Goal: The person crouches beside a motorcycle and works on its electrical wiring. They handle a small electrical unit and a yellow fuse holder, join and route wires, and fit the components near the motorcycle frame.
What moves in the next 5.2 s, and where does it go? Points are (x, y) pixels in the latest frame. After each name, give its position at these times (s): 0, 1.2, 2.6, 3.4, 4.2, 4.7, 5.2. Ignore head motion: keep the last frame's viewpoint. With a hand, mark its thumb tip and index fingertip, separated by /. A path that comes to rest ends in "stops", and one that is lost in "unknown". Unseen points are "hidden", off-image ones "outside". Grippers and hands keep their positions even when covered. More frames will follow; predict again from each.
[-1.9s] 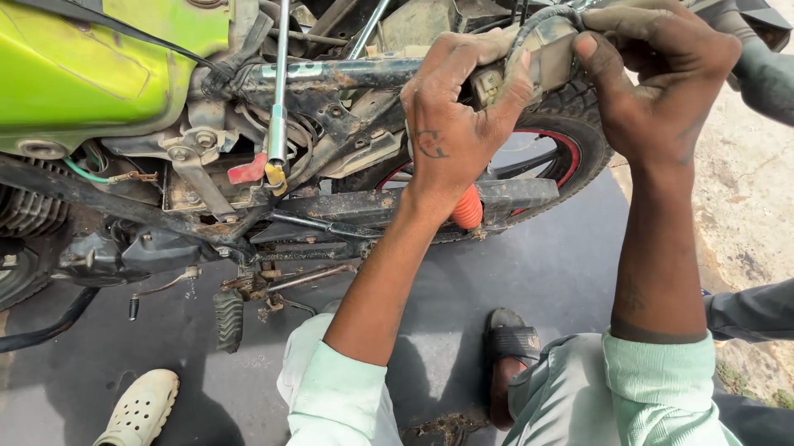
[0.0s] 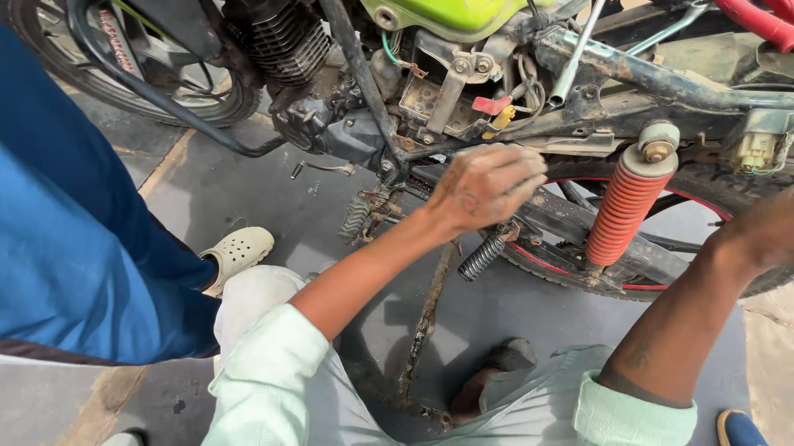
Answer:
yellow fuse holder: (500, 120) (533, 111) (510, 144) (513, 144) (512, 142) (503, 141) (503, 137)
grey fuse wires with terminals: (531, 105) (560, 106) (541, 123) (537, 126) (536, 121) (531, 121) (529, 122)
left hand: (541, 179)/(545, 164) (505, 158)/(502, 131) (501, 150)/(511, 124) (507, 155)/(511, 128) (504, 153)/(507, 129) (505, 149)/(508, 132) (505, 143)/(505, 124)
right hand: (774, 190)/(774, 191) (525, 118)/(535, 112) (509, 169)/(524, 148) (505, 167)/(525, 140) (515, 164)/(527, 137) (501, 179)/(517, 143) (498, 175)/(519, 152)

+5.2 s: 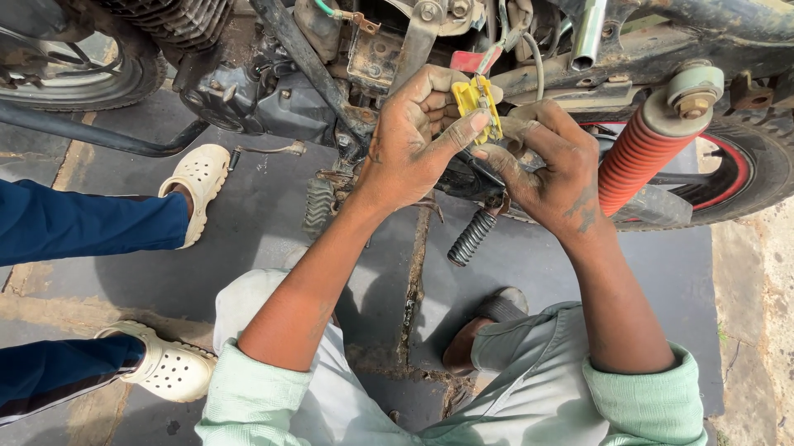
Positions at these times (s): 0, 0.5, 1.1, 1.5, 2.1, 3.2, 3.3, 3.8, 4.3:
grey fuse wires with terminals: (509, 84) (506, 80) (513, 77) (485, 56) (519, 80) (522, 100) (522, 88) (515, 102) (517, 69)
left hand: (483, 118)/(478, 90) (471, 119)/(477, 54) (482, 129)/(488, 76) (472, 113)/(479, 77) (483, 110)/(489, 85) (472, 98)/(472, 90) (483, 103)/(484, 91) (467, 105)/(471, 83) (467, 100)/(478, 87)
right hand: (476, 155)/(499, 123) (494, 140)/(503, 126) (505, 132)/(504, 131) (487, 130)/(493, 68) (495, 122)/(516, 65) (488, 92)/(549, 92) (512, 89)/(549, 84) (532, 100)/(539, 79) (493, 141)/(485, 93)

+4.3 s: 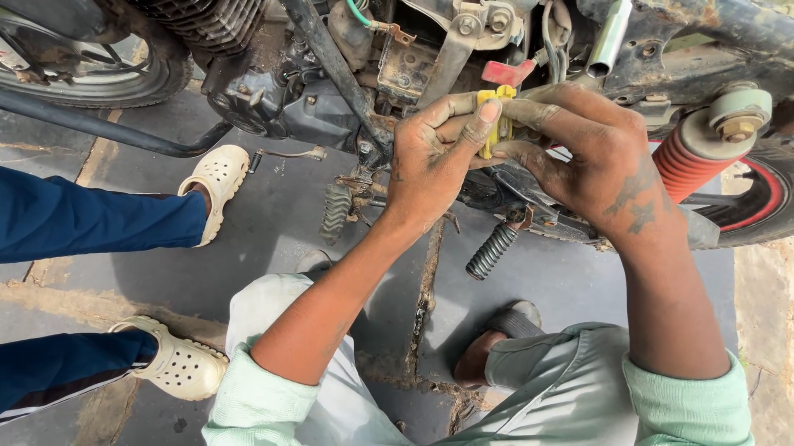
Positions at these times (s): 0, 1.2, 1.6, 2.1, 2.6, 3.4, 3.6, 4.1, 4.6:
yellow fuse holder: (495, 118) (474, 112) (477, 111) (454, 106) (462, 118) (433, 116) (455, 156) (389, 189) (339, 186)
grey fuse wires with terminals: (543, 84) (538, 83) (526, 99) (514, 113) (530, 107) (535, 114) (549, 100) (535, 109) (536, 101)
left hand: (491, 112)/(502, 100) (467, 96)/(482, 105) (464, 98)/(473, 96) (443, 95)/(444, 84) (449, 105)/(463, 91) (449, 96)/(440, 96) (477, 150)/(468, 147) (392, 185)/(371, 174) (335, 183)/(309, 178)
right hand: (515, 153)/(510, 106) (498, 141)/(500, 117) (502, 131)/(514, 120) (561, 105)/(565, 105) (480, 147)/(493, 136) (494, 147)/(522, 155) (531, 131)/(526, 142) (512, 136)/(516, 142) (511, 128)/(522, 142)

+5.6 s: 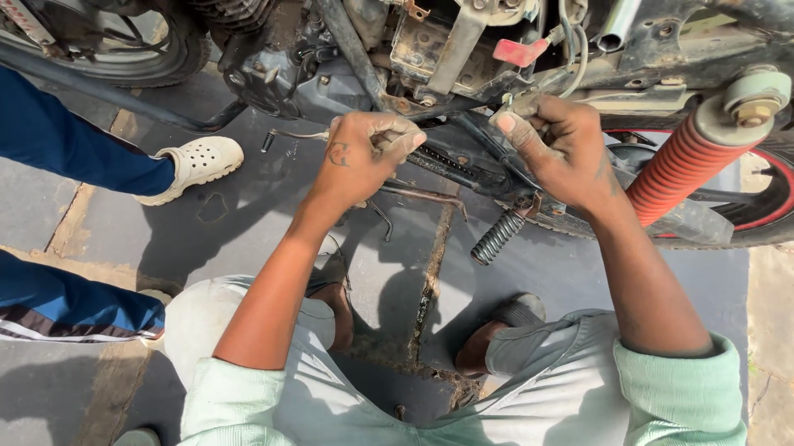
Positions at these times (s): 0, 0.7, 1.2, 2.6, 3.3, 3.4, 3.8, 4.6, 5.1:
grey fuse wires with terminals: (527, 97) (538, 86) (542, 86) (532, 94) (526, 91) (525, 91) (524, 93) (521, 87) (517, 71)
left hand: (417, 139)/(410, 132) (506, 105)/(517, 83) (515, 121)/(530, 95) (527, 130)/(532, 108) (520, 129)/(529, 102) (518, 128)/(528, 102) (514, 126)/(525, 103) (507, 109)/(512, 86) (494, 104)/(497, 83)
right hand: (504, 119)/(507, 123) (570, 121)/(558, 99) (571, 102)/(557, 100) (540, 129)/(550, 109) (536, 124)/(548, 111) (537, 125)/(548, 112) (531, 125)/(544, 111) (547, 103)/(560, 71) (521, 74)/(520, 57)

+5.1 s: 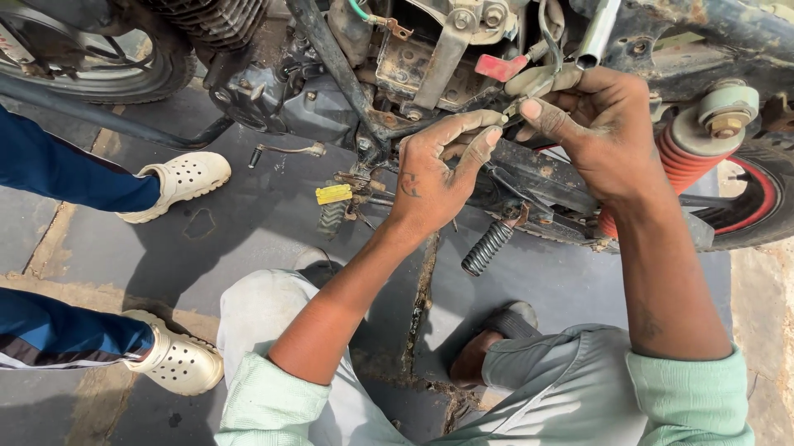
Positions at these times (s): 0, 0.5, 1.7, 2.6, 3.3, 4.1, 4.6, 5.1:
yellow fuse holder: (334, 193) (334, 193) (334, 193) (334, 193) (334, 193) (349, 189) (430, 180) (502, 97)
grey fuse wires with terminals: (519, 103) (522, 105) (521, 104) (523, 101) (530, 98) (537, 106) (525, 106) (547, 95)
left hand: (497, 136)/(499, 114) (500, 137)/(498, 114) (503, 137)/(503, 111) (498, 138)/(501, 117) (507, 131)/(504, 100) (342, 168)/(340, 169) (416, 183)/(410, 169) (478, 101)/(472, 72)
right hand: (523, 106)/(522, 89) (530, 106)/(524, 90) (519, 130)/(523, 111) (515, 126)/(519, 114) (525, 120)/(526, 108) (520, 133)/(517, 123) (510, 132)/(514, 113) (518, 141)/(526, 116)

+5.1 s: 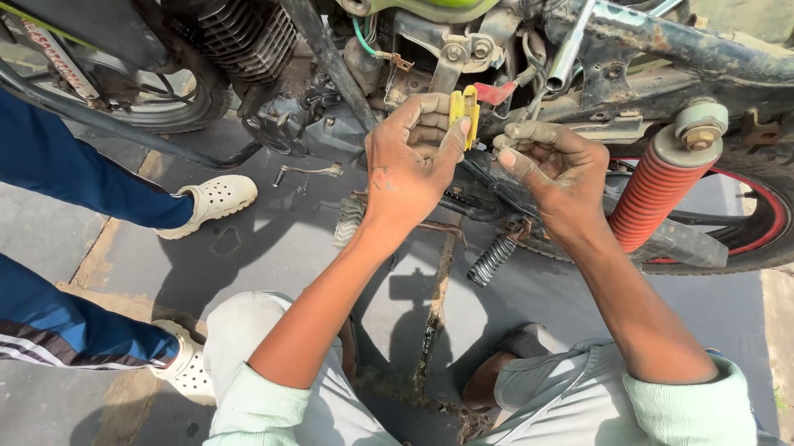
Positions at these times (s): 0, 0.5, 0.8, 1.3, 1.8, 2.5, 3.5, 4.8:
yellow fuse holder: (464, 118) (477, 117) (486, 111) (482, 148) (472, 120) (479, 114) (493, 122) (490, 140)
left hand: (463, 123)/(457, 101) (476, 127)/(474, 88) (482, 133)/(478, 85) (487, 157)/(481, 148) (481, 137)/(475, 115) (490, 141)/(479, 98) (502, 145)/(499, 112) (498, 146)/(504, 124)
right hand: (505, 157)/(511, 136) (491, 158)/(504, 126) (503, 146)/(520, 122) (509, 158)/(525, 135) (503, 162)/(524, 139) (506, 151)/(521, 133) (506, 154)/(518, 138) (496, 165)/(517, 145)

